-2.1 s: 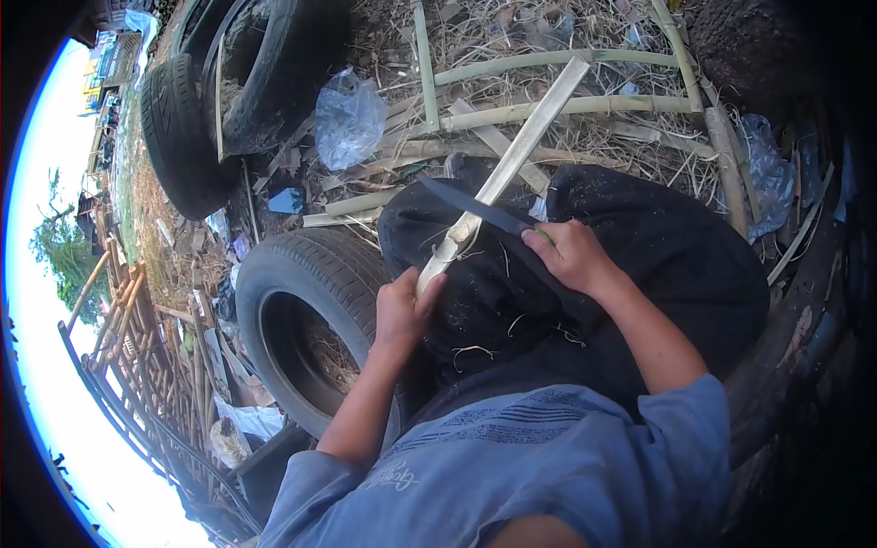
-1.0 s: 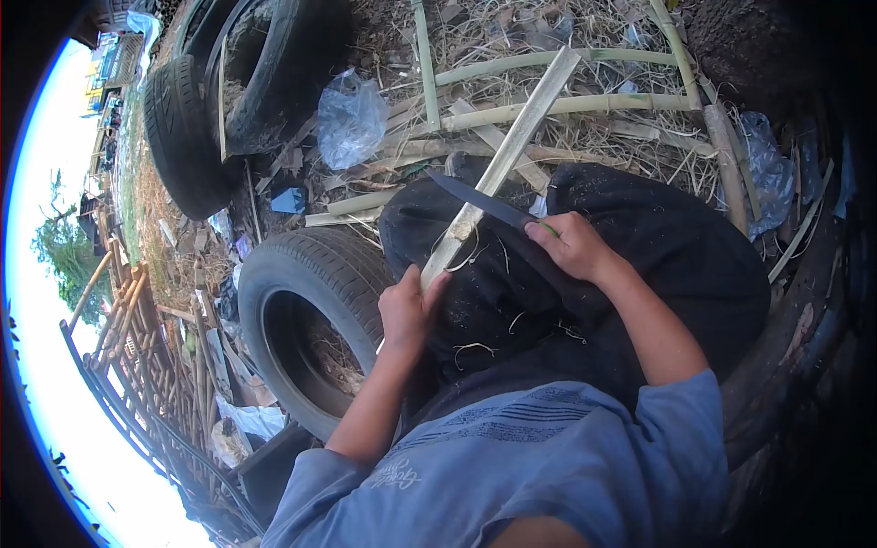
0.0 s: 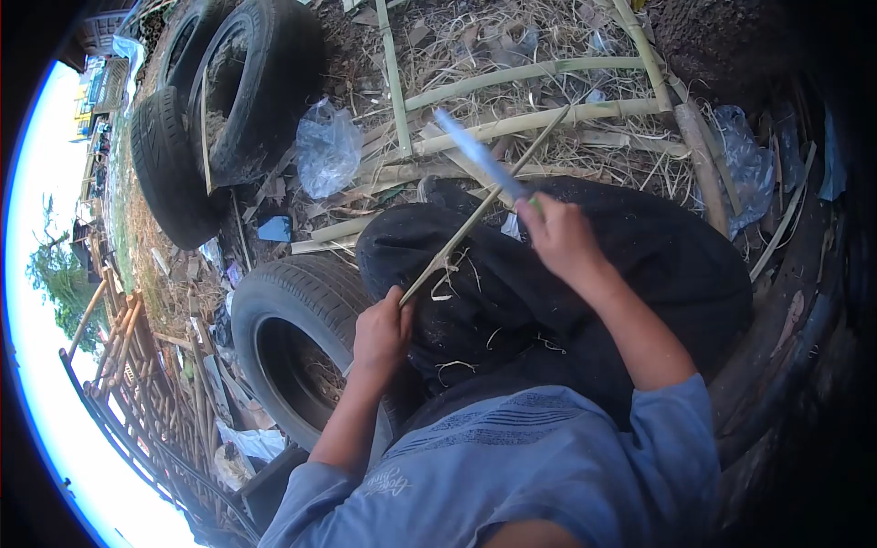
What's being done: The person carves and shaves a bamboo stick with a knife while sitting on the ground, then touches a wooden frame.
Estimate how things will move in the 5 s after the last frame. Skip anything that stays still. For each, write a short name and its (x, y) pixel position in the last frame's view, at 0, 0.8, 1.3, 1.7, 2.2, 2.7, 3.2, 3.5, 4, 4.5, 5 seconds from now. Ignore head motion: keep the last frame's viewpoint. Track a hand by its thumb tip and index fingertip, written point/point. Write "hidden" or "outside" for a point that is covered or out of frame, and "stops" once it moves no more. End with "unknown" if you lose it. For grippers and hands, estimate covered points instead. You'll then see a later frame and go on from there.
split bamboo stick: (466, 227) (466, 218) (463, 216) (463, 213) (466, 212) (473, 193) stops
knife with green handle: (497, 173) (525, 161) (519, 157) (524, 150) (531, 136) (545, 133) (536, 140) (539, 139) (486, 204) (498, 180) (502, 177)
right hand: (521, 200)/(533, 216) (534, 195)/(535, 216) (537, 189)/(541, 214) (550, 177)/(547, 205) (549, 168)/(553, 200) (554, 170)/(544, 197) (548, 173)/(540, 195) (550, 174)/(545, 201) (504, 228)/(513, 238) (518, 204)/(522, 217) (524, 195)/(525, 218)

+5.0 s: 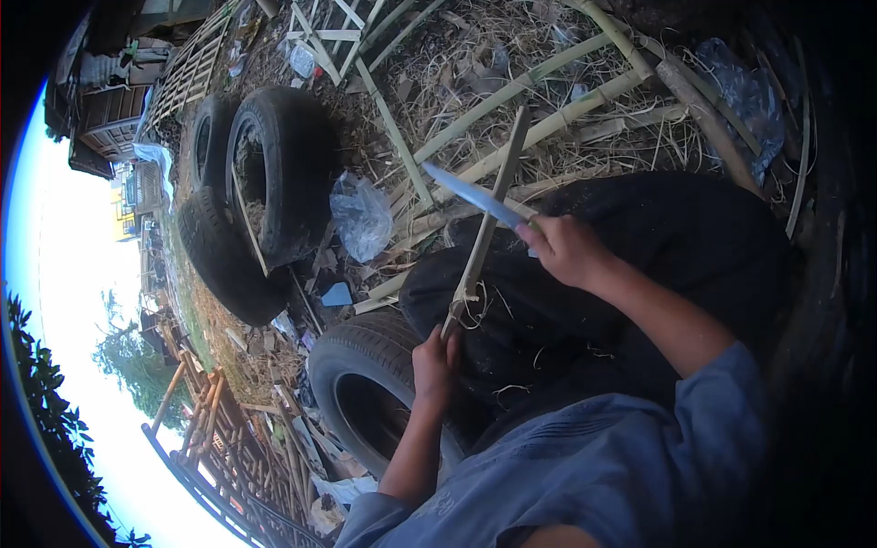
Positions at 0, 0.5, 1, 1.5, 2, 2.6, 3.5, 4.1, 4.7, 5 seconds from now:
knife with green handle: (499, 210) (504, 193) (476, 274) (496, 204) (499, 192) (504, 192) (482, 248) (486, 229) (486, 257) (482, 255)
right hand: (522, 221)/(533, 240) (526, 214)/(533, 230) (498, 284)/(522, 286) (518, 229)/(529, 242) (519, 218)/(528, 237) (518, 232)/(532, 247) (507, 259)/(528, 269) (509, 251)/(529, 266) (510, 269)/(535, 285) (508, 263)/(533, 275)

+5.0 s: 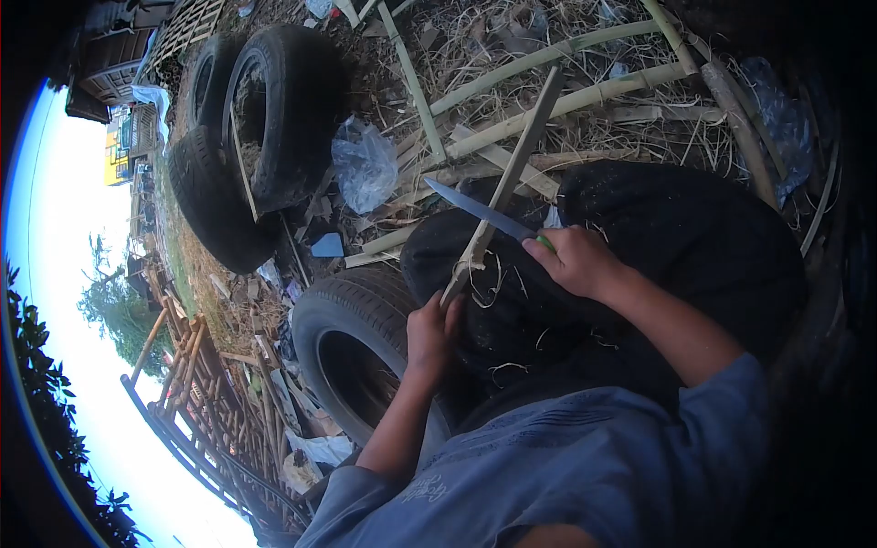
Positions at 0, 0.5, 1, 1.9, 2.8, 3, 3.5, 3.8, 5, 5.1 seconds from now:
knife with green handle: (502, 221) (500, 223) (500, 227) (503, 231) (501, 232) (506, 210) (493, 244) (488, 242) (516, 193) (509, 206)
left hand: (459, 297)/(451, 302) (460, 296)/(453, 301) (460, 297)/(451, 302) (460, 297)/(452, 298) (459, 296)/(452, 300) (458, 306)/(447, 307) (459, 308)/(449, 308) (461, 310)/(451, 307) (464, 318)/(453, 312) (464, 318)/(453, 313)
right hand: (531, 233)/(552, 251) (525, 243)/(547, 259) (526, 244)/(548, 259) (528, 248)/(549, 262) (529, 246)/(551, 250) (530, 233)/(552, 241) (518, 258)/(540, 261) (513, 261)/(536, 259) (537, 220)/(554, 228) (532, 226)/(552, 233)

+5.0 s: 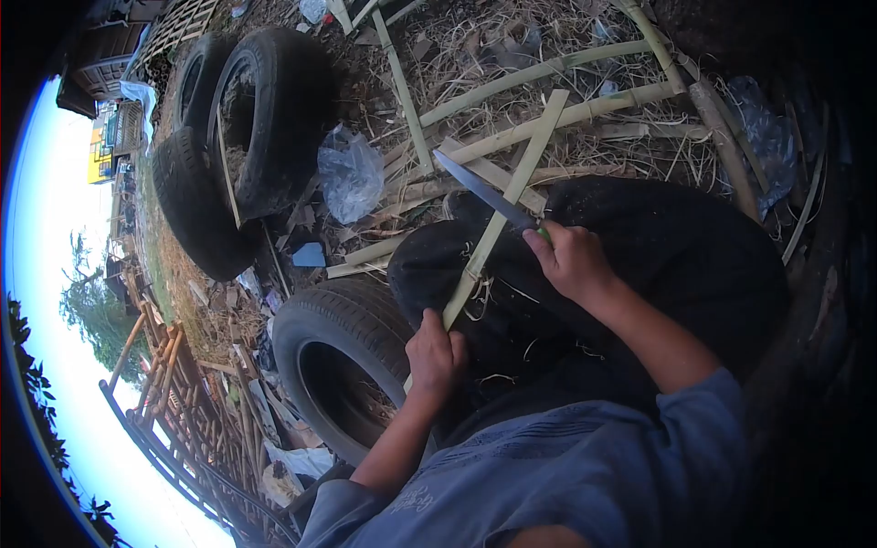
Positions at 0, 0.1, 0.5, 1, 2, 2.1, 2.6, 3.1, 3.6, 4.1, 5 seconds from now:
knife with green handle: (507, 207) (500, 220) (515, 181) (519, 179) (548, 170) (549, 169) (540, 156) (542, 164) (539, 159) stops
left hand: (452, 330)/(441, 324) (452, 330)/(441, 325) (453, 326)/(440, 321) (455, 325)/(438, 318) (453, 328)/(434, 311) (452, 330)/(434, 315) (453, 331)/(436, 321) (450, 328)/(430, 309) (452, 326)/(432, 312) (455, 327)/(432, 306) (452, 328)/(428, 306)
right hand: (528, 233)/(543, 242) (523, 240)/(541, 246) (536, 209)/(553, 221) (543, 204)/(559, 217) (563, 205)/(570, 229) (566, 206)/(572, 227) (559, 185)/(568, 207) (562, 189)/(575, 217) (565, 185)/(577, 211) (570, 182)/(581, 204) (567, 175)/(574, 205)

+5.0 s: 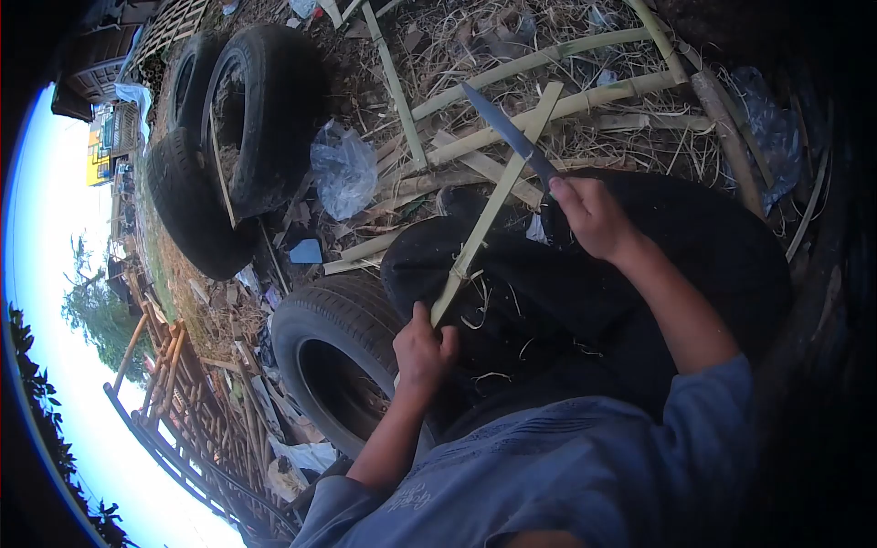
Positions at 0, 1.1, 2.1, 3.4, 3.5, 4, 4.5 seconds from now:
knife with green handle: (529, 152) (528, 140) (488, 230) (491, 235) (487, 248) (486, 256) (482, 263)
right hand: (563, 171)/(571, 201) (550, 173)/(559, 203) (514, 248)/(530, 271) (515, 259)/(532, 279) (520, 246)/(531, 266) (511, 267)/(531, 279) (517, 255)/(524, 265)

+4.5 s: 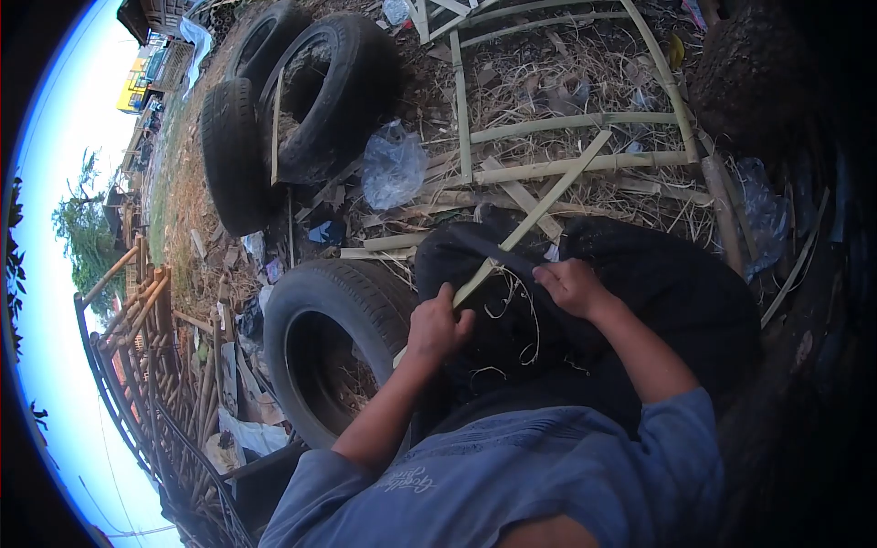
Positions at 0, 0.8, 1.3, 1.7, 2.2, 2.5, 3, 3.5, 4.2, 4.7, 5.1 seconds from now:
split bamboo stick: (519, 232) (516, 226) (513, 225) (514, 219) (515, 221) (504, 225) (499, 235) (503, 229) (499, 231) stops
knife with green handle: (513, 260) (522, 235) (568, 202) (711, 167) (555, 191) (542, 187) (500, 231) (567, 175) (551, 194) (522, 218) (506, 233)
right hand: (544, 256)/(543, 272) (521, 284)/(525, 279) (566, 253)/(567, 253) (701, 203)/(700, 198) (574, 226)/(570, 222) (562, 214)/(563, 228) (532, 248)/(538, 266) (582, 203)/(577, 231) (563, 218)/(560, 247) (543, 232)/(544, 254) (531, 239)/(536, 260)

